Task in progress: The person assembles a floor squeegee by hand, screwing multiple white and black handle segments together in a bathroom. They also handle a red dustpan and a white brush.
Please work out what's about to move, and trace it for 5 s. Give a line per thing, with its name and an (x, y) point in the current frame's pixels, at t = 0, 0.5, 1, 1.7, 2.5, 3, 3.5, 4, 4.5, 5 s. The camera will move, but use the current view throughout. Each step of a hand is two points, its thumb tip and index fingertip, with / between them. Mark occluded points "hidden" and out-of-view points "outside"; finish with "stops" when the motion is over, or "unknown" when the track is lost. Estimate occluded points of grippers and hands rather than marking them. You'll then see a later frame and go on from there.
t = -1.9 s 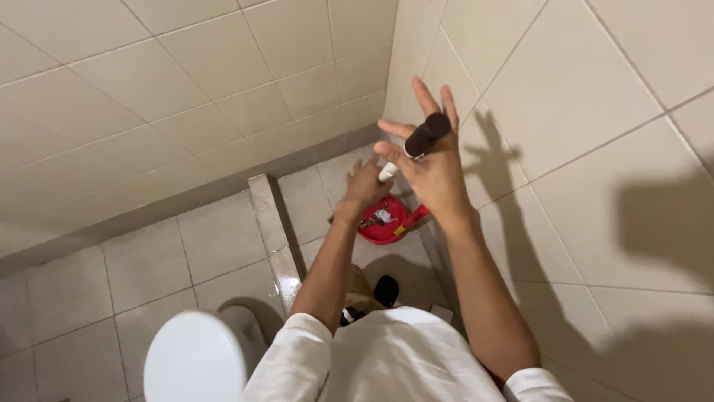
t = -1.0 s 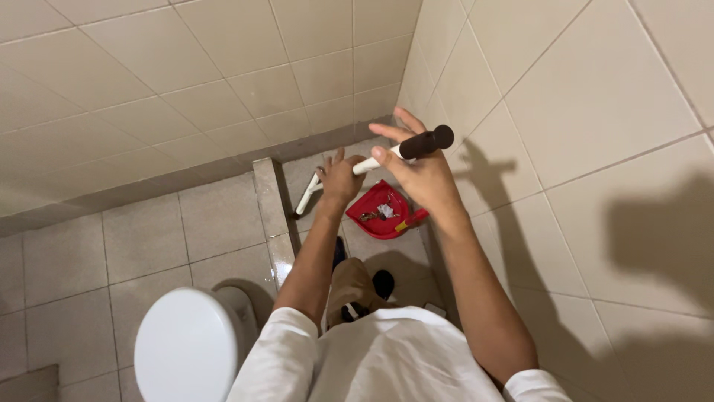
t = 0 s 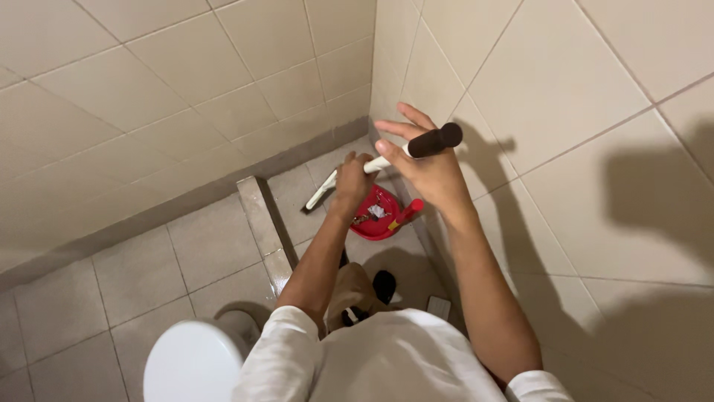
long white floor brush with black grip: (368, 168) (370, 174) (357, 182) (344, 194) outside outside outside outside outside outside
red long-handled dustpan: (377, 214) (377, 214) (377, 214) (378, 231) (140, 324) (47, 304) (63, 282) (1, 296) outside outside
left hand: (376, 171)/(374, 159) (376, 176)/(377, 169) (367, 183)/(365, 176) (353, 193)/(352, 177) (17, 273)/(8, 264) outside outside outside outside outside
right hand: (378, 146)/(381, 125) (406, 194)/(417, 159) (430, 210)/(432, 213) (410, 209)/(408, 205) (206, 223)/(208, 213) (100, 220)/(108, 212) (64, 213)/(68, 211) outside outside outside

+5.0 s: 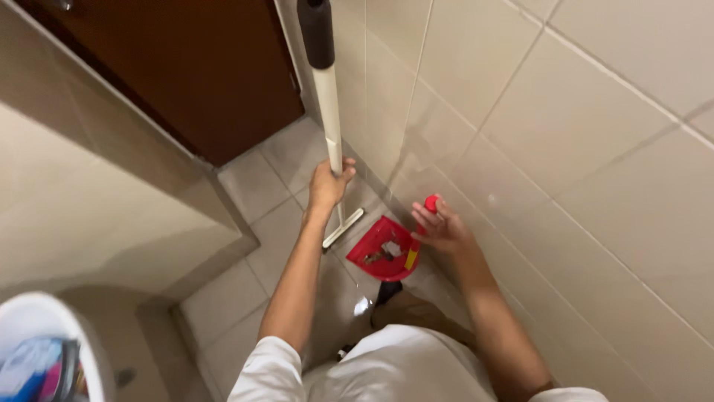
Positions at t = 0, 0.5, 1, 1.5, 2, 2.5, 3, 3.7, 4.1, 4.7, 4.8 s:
long white floor brush with black grip: (336, 168) (284, 119) (273, 114) (291, 127) (305, 141) (314, 145) (316, 153) (265, 120) (258, 100) (273, 119) (270, 119)
red long-handled dustpan: (385, 250) (318, 182) (293, 147) (296, 167) (302, 182) (299, 176) (246, 145) stops
left hand: (354, 168)/(350, 161) (296, 119)/(293, 108) (281, 113)/(283, 105) (292, 134)/(304, 116) (309, 144)/(323, 129) (304, 148)/(321, 140) (306, 155)/(321, 151) (278, 146)/(293, 136) (276, 120)/(275, 101) (290, 143)/(302, 136) (283, 145)/(299, 136)
right hand: (439, 200)/(434, 193) (373, 169)/(370, 166) (348, 166)/(353, 166) (340, 208)/(347, 208) (336, 225)/(345, 225) (320, 223)/(341, 235) (304, 181)/(338, 182) (263, 102)/(273, 101) (242, 86)/(271, 86) (268, 78)/(296, 75) (264, 82)/(300, 79)

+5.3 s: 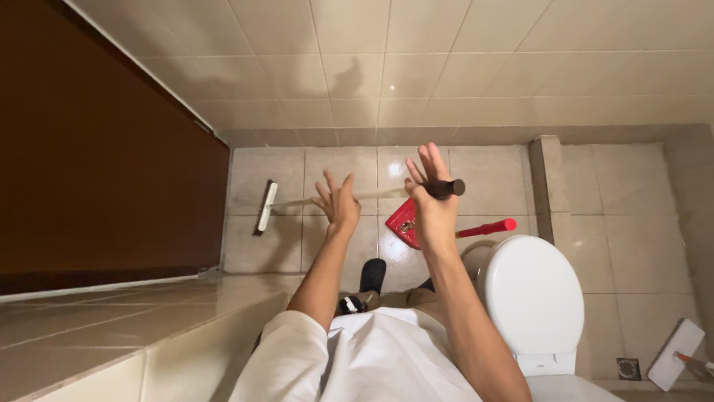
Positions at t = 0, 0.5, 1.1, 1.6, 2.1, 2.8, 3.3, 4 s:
long white floor brush with black grip: (359, 197) (433, 194) (362, 219) (419, 211) (399, 192) (450, 194) (436, 191) (432, 196)
left hand: (350, 200)/(351, 174) (420, 202)/(434, 173) (354, 224)/(360, 198) (413, 216)/(424, 189) (387, 196)/(399, 171) (444, 200)/(456, 183) (426, 195)/(444, 183) (421, 201)/(439, 190)
right hand: (413, 191)/(432, 146) (503, 179)/(551, 115) (422, 208)/(444, 161) (477, 213)/(503, 153) (463, 199)/(484, 166) (507, 166)/(538, 135) (496, 167)/(521, 144) (500, 176)/(537, 151)

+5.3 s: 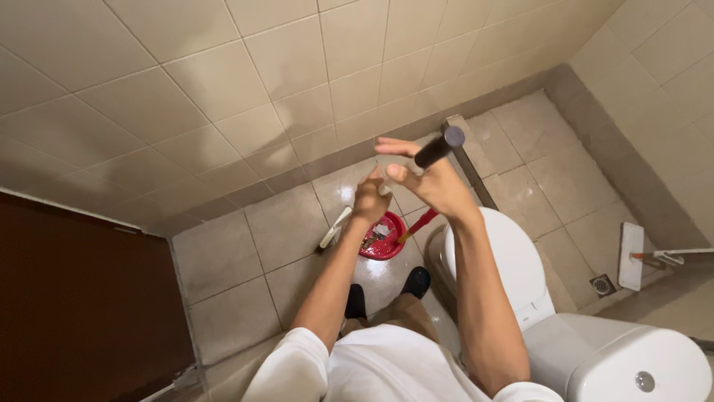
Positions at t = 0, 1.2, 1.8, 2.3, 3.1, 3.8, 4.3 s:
long white floor brush with black grip: (386, 189) (386, 202) (384, 199) (356, 193) (340, 165) (299, 171) (284, 180)
red long-handled dustpan: (382, 236) (382, 236) (381, 228) (371, 226) (370, 201) (280, 197) (247, 211)
left hand: (386, 191)/(386, 172) (390, 206)/(390, 198) (390, 203)/(389, 192) (349, 207)/(352, 199) (350, 174)/(337, 166) (311, 186)/(302, 168) (292, 192)/(285, 176)
right hand: (389, 168)/(379, 156) (404, 222)/(411, 203) (408, 232)/(406, 217) (395, 205)/(393, 196) (381, 169)/(374, 150) (315, 176)/(311, 162) (286, 181)/(281, 164)

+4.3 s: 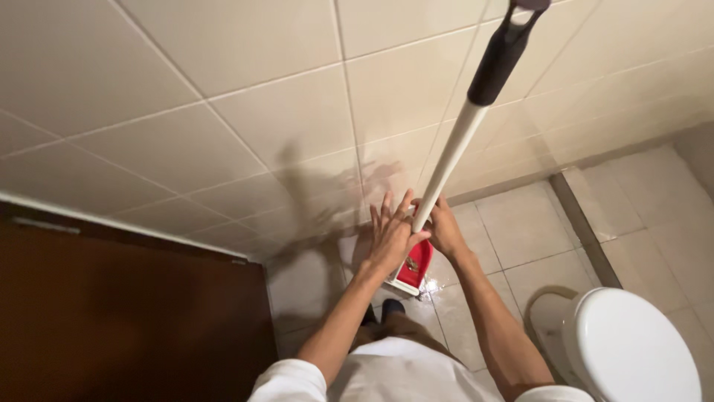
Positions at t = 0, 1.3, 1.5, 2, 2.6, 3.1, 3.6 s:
long white floor brush with black grip: (418, 221) (387, 193) (377, 194) (368, 203) (381, 194) (383, 194) (375, 184)
red long-handled dustpan: (413, 265) (349, 196) (340, 200) (375, 219) (381, 248) stops
left hand: (427, 236)/(419, 216) (399, 200)/(387, 196) (388, 198)/(376, 196) (379, 208)/(368, 203) (391, 210)/(386, 203) (388, 210)/(380, 200) (370, 206)/(365, 192)
right hand: (413, 219)/(412, 201) (378, 190)/(375, 175) (364, 196)/(360, 182) (375, 205)/(364, 191) (382, 203)/(380, 182) (383, 200)/(387, 183) (377, 191)/(384, 162)

